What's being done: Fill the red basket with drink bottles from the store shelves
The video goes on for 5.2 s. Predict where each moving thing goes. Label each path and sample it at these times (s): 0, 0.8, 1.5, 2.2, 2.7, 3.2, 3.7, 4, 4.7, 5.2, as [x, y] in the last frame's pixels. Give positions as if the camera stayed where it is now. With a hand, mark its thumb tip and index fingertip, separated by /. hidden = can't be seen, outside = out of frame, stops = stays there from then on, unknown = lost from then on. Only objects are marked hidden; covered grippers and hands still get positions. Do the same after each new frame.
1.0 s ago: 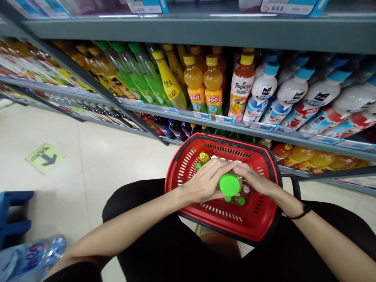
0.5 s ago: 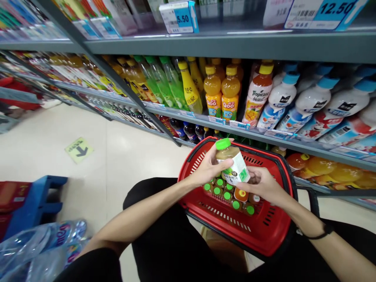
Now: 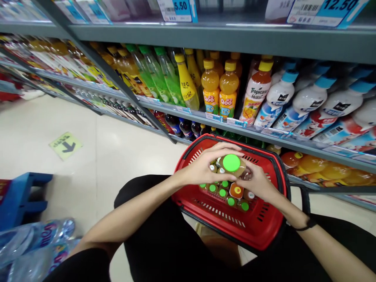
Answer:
square juice bottle with green cap: [233, 167] [200, 166] [203, 163] [203, 162] [200, 162] stops
square juice bottle with green cap: hidden hidden hidden hidden outside outside outside outside [233, 170] [233, 178]
left hand: [236, 180]/[245, 155] [205, 164]/[200, 157] [206, 160]/[203, 154] [211, 159]/[209, 153] outside outside outside outside [244, 189]/[246, 155] [240, 199]/[245, 164]
right hand: [233, 179]/[231, 160] [241, 181]/[238, 177] [243, 182]/[243, 180] [243, 182]/[243, 182] [244, 181]/[241, 179] unknown

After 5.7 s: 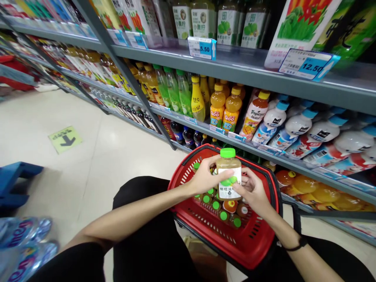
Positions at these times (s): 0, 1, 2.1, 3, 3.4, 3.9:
square juice bottle with green cap: [229, 175] [217, 167] [218, 167] stops
left hand: [234, 172]/[234, 164] [219, 166]/[219, 160] [219, 166]/[220, 159] outside [247, 16]/outside unknown
right hand: [232, 184]/[235, 176] [242, 176]/[245, 165] [240, 179]/[241, 169] [240, 177]/[238, 170] [244, 173]/[242, 169] [244, 174]/[242, 172]

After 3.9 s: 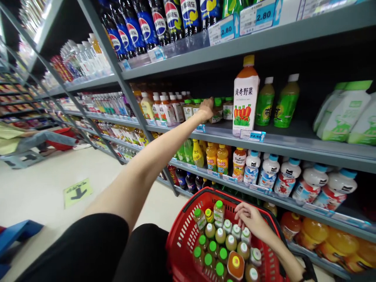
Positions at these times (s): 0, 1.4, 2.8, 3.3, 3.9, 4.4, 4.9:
square juice bottle with green cap: hidden [230, 224] [243, 205] [227, 211] [237, 218] [231, 215] [231, 216]
right hand: [237, 215]/[236, 213] [228, 224]/[229, 204] [241, 207]/[230, 220] [224, 225]/[233, 216] [242, 225]/[245, 220] [245, 220]/[246, 218] [245, 220]/[246, 218]

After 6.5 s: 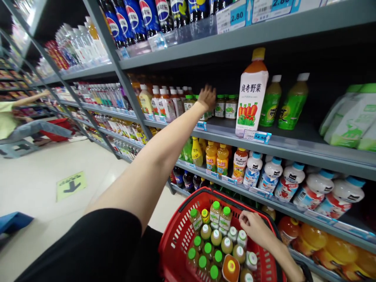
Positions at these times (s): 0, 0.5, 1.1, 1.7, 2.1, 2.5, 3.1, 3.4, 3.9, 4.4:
square juice bottle with green cap: [220, 107] [219, 106] [218, 102] [227, 192] [236, 204] [234, 226] [233, 242] stops
left hand: [217, 103]/[214, 87] [220, 110]/[219, 92] [218, 103]/[214, 85] [223, 183]/[222, 172] [238, 213]/[238, 191] [243, 245]/[238, 221] [253, 260]/[238, 232] [249, 254]/[236, 232] [250, 257]/[235, 232] [248, 254]/[233, 228]
right hand: [242, 220]/[239, 224] [241, 222]/[238, 227] [243, 223]/[241, 226] [239, 203]/[224, 203] [235, 220]/[235, 204] [229, 239]/[232, 204] [223, 242]/[224, 218] [224, 238]/[223, 215] stops

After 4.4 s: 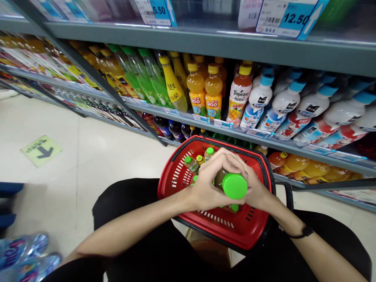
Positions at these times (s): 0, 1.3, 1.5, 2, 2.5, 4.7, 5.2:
square juice bottle with green cap: [230, 183] [223, 148] [225, 159] [235, 163] [234, 161] [229, 165] [229, 165]
left hand: [257, 202]/[237, 178] [217, 135]/[216, 132] [228, 158]/[227, 143] [232, 166]/[233, 166] [233, 160]/[233, 163] unknown
right hand: [222, 185]/[219, 162] [231, 169]/[229, 162] [238, 169]/[230, 162] [248, 157]/[245, 145] [251, 154]/[247, 142] [248, 157]/[242, 148] [245, 158]/[241, 152]

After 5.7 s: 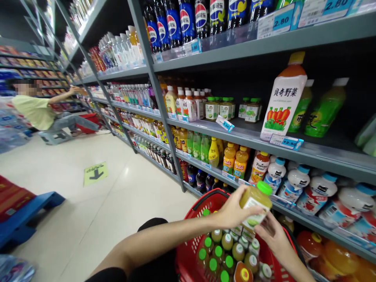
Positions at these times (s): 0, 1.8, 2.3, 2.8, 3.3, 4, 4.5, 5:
yellow lime juice bottle with green cap: [256, 205] [261, 221] [267, 215] [282, 231] [264, 230] [252, 215] [250, 211] [253, 217]
right hand: [254, 222]/[254, 206] [255, 227]/[256, 215] [261, 219]/[263, 210] [276, 235]/[279, 213] [261, 236]/[260, 215] [250, 232]/[251, 212] [253, 221]/[257, 219] [247, 232]/[260, 215]

